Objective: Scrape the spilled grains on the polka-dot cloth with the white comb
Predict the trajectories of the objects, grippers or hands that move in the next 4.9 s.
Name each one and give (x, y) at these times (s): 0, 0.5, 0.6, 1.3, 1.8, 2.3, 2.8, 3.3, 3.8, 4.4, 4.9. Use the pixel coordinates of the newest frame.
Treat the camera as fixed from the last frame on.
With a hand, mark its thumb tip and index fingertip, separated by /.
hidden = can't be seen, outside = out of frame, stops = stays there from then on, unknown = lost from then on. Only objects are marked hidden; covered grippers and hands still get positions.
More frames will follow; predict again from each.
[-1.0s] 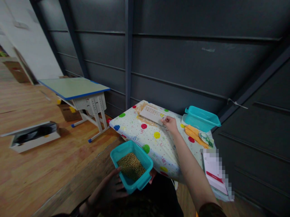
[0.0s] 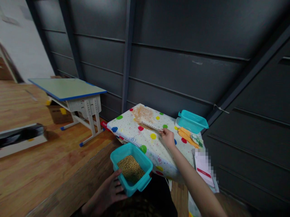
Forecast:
white slotted plastic comb: (152, 127) (155, 129) (157, 131) (155, 137) (155, 142) (154, 144) (156, 142) (155, 136) (152, 135) (149, 139) (150, 142)
left hand: (122, 169)/(125, 173) (125, 173)/(127, 175) (126, 174)/(128, 176) (126, 171)/(128, 174) (124, 170)/(125, 169) (125, 169)/(126, 169) (124, 166)/(124, 165) (123, 164)/(126, 167) stops
right hand: (160, 131)/(161, 133) (166, 136)/(164, 137) (168, 139)/(166, 139) (164, 151)/(161, 150) (164, 155)/(162, 157) (164, 157)/(161, 158) (166, 154)/(163, 155) (165, 148)/(162, 147) (161, 145)/(158, 145) (158, 146)/(156, 150) (158, 153)/(156, 154)

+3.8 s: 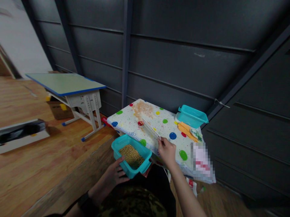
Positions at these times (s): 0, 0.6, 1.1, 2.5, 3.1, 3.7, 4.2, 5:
white slotted plastic comb: (151, 130) (149, 133) (150, 136) (151, 139) (148, 122) (146, 122) (145, 123) (143, 125)
right hand: (160, 139)/(157, 139) (157, 139)/(156, 144) (158, 146)/(155, 147) (158, 150)/(158, 155) (155, 130)/(155, 134) (153, 129)/(153, 132) (154, 130)/(154, 134) (150, 131)/(150, 135)

